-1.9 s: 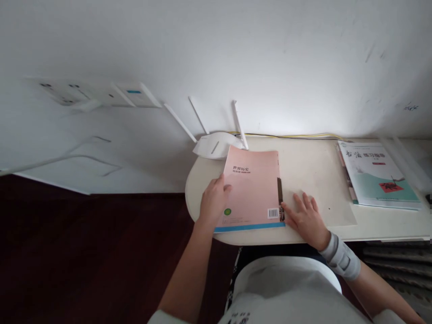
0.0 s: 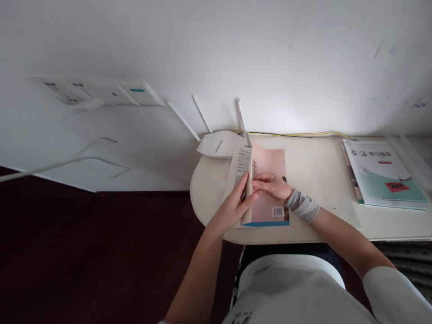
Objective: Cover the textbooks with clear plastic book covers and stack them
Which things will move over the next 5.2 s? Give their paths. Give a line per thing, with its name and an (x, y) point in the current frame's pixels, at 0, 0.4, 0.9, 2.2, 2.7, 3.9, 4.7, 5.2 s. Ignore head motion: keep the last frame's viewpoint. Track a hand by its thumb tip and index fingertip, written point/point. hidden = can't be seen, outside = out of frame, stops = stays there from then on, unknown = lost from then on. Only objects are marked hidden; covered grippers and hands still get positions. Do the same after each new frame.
pink history textbook: (258, 186) (259, 185) (258, 187) (271, 189) (270, 191) (275, 190) stops
left hand: (255, 194)/(249, 172) (249, 197)/(238, 172) (272, 216)/(260, 183) (298, 218)/(311, 211) (303, 221)/(315, 213) (330, 236)/(327, 213) (315, 188)/(314, 175) (322, 236)/(328, 210)
right hand: (253, 185)/(249, 184) (263, 182)/(267, 187) (270, 177)/(266, 183) (319, 202)/(326, 189) (330, 203)/(328, 192) stops

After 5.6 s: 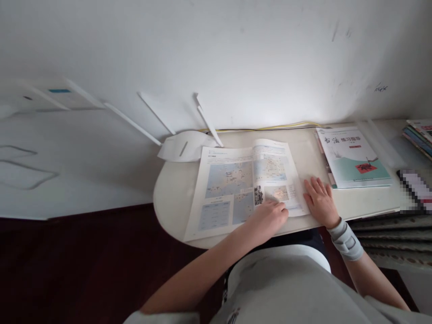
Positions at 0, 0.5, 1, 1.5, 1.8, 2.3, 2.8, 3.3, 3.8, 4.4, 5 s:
pink history textbook: (248, 189) (248, 189) (245, 186) (246, 190) (246, 191) (248, 191) (254, 192) (259, 189) (256, 192) stops
left hand: (281, 215)/(282, 221) (282, 210)/(275, 220) (212, 241)/(179, 245) (300, 211)/(294, 188) (297, 210)/(291, 187) (307, 205)/(298, 184) (306, 215)/(304, 195) (220, 197)/(214, 182) (196, 211)/(191, 198) (189, 212)/(193, 201) (186, 213)/(191, 203)
right hand: (306, 194)/(304, 182) (308, 193)/(307, 180) (301, 198)/(305, 184) (304, 195)/(307, 183) (308, 192)/(305, 184) (310, 191)/(306, 184) (307, 194)/(305, 185) (298, 205)/(299, 193) (285, 210)/(287, 192) (286, 191)/(285, 178) (288, 190)/(291, 173)

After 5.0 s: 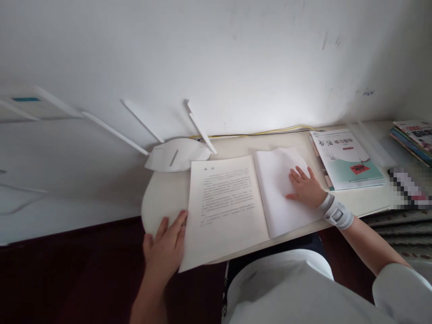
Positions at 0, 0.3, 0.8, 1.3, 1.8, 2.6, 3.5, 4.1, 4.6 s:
pink history textbook: (256, 200) (256, 201) (256, 201) (260, 200) (263, 199) (262, 199) (233, 204) (230, 207) (232, 209)
clear plastic book cover: (315, 174) (315, 174) (315, 174) (315, 174) (314, 178) (313, 185) (216, 214) (214, 214) (214, 218)
left hand: (181, 226)/(185, 215) (181, 227)/(185, 215) (179, 227)/(184, 215) (179, 228)/(184, 215) (188, 220)/(184, 208) (303, 230)/(299, 209) (164, 278)/(76, 306) (273, 220)/(255, 200) (186, 213)/(186, 216)
right hand: (287, 195)/(289, 177) (276, 198)/(277, 177) (275, 203)/(276, 181) (282, 201)/(281, 179) (295, 183)/(295, 166) (320, 151)/(314, 156) (244, 190)/(241, 172) (243, 189)/(248, 169) (204, 213)/(195, 214)

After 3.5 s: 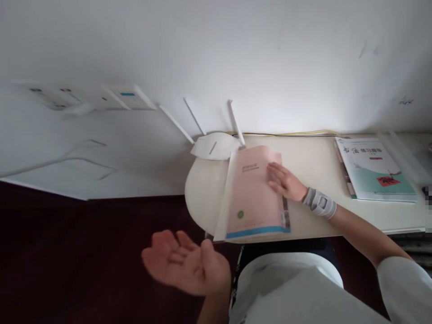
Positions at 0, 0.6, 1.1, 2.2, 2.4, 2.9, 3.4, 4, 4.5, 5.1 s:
pink history textbook: (259, 193) (254, 196) (256, 197) (300, 190) (294, 197) (303, 193) (304, 194) (316, 193) (316, 194) (306, 193)
clear plastic book cover: (254, 193) (250, 197) (249, 199) (307, 186) (301, 186) (273, 190) (236, 196) stops
left hand: (208, 237)/(160, 237) (291, 215)/(276, 194) (219, 193)/(219, 196) (280, 199)/(274, 174) (310, 193)/(304, 170) (260, 187)/(258, 173) (257, 198)/(253, 181) (278, 201)/(271, 184) (290, 206)/(284, 185) (277, 204)/(269, 187)
right hand: (270, 181)/(268, 166) (266, 182)/(271, 164) (233, 196)/(225, 196) (323, 173)/(310, 176) (305, 184)/(301, 186) (321, 185)/(313, 187) (295, 200)/(288, 183) (296, 207)/(290, 181) (325, 188)/(331, 173) (278, 219)/(271, 196)

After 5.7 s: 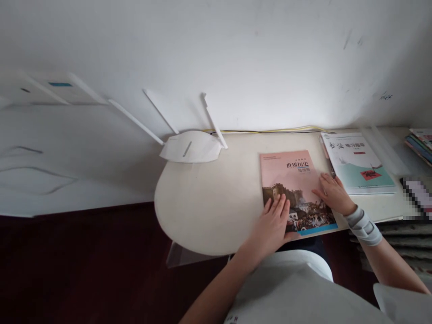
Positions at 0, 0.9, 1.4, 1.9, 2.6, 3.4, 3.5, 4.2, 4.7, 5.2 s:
pink history textbook: (296, 193) (288, 195) (282, 199) (278, 199) (273, 196) (272, 198) (272, 198) (272, 197) (270, 198) (269, 199)
clear plastic book cover: (216, 203) (216, 203) (216, 203) (210, 205) (201, 203) (202, 205) (201, 206) (204, 203) (204, 202) (200, 208)
left hand: (300, 233)/(289, 201) (275, 232)/(279, 229) (231, 201)/(223, 190) (217, 200)/(224, 198) (232, 213)/(227, 198) (212, 236)/(218, 217) (213, 233)/(218, 223) (213, 231)/(217, 236) (214, 229)/(219, 217) (266, 238)/(268, 215)
right hand: (315, 189)/(319, 178) (299, 173)/(297, 153) (237, 209)/(242, 187) (227, 212)/(232, 190) (240, 193)/(239, 177) (233, 248)/(236, 213) (232, 248)/(234, 214) (219, 274)/(216, 234) (259, 200)/(261, 177) (259, 199)/(259, 177)

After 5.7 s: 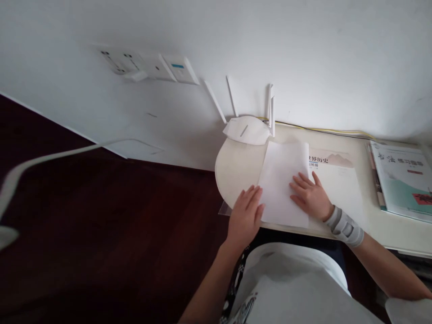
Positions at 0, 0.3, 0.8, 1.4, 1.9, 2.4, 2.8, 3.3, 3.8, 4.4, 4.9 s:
pink history textbook: (309, 189) (308, 191) (311, 191) (310, 190) (309, 189) (308, 188) (303, 189) (298, 188) (297, 189) (338, 192) (331, 191)
clear plastic book cover: (250, 178) (249, 178) (250, 177) (250, 177) (250, 177) (252, 181) (252, 181) (252, 181) (255, 183) (347, 186) (336, 191)
left hand: (264, 207)/(266, 190) (249, 205)/(250, 195) (257, 200)/(257, 208) (258, 201)/(257, 209) (260, 204)/(263, 209) (288, 216)/(285, 203) (294, 221)/(303, 207) (285, 226)/(287, 209) (236, 179)/(234, 171) (345, 176)/(351, 174) (322, 180)/(310, 160)
right hand: (291, 197)/(286, 188) (264, 233)/(257, 206) (258, 233)/(259, 201) (264, 238)/(255, 210) (263, 238)/(251, 214) (297, 164)/(304, 148) (293, 175)/(297, 155) (291, 184)/(291, 162) (286, 191)/(284, 168) (393, 163)/(364, 156) (347, 191)/(349, 178)

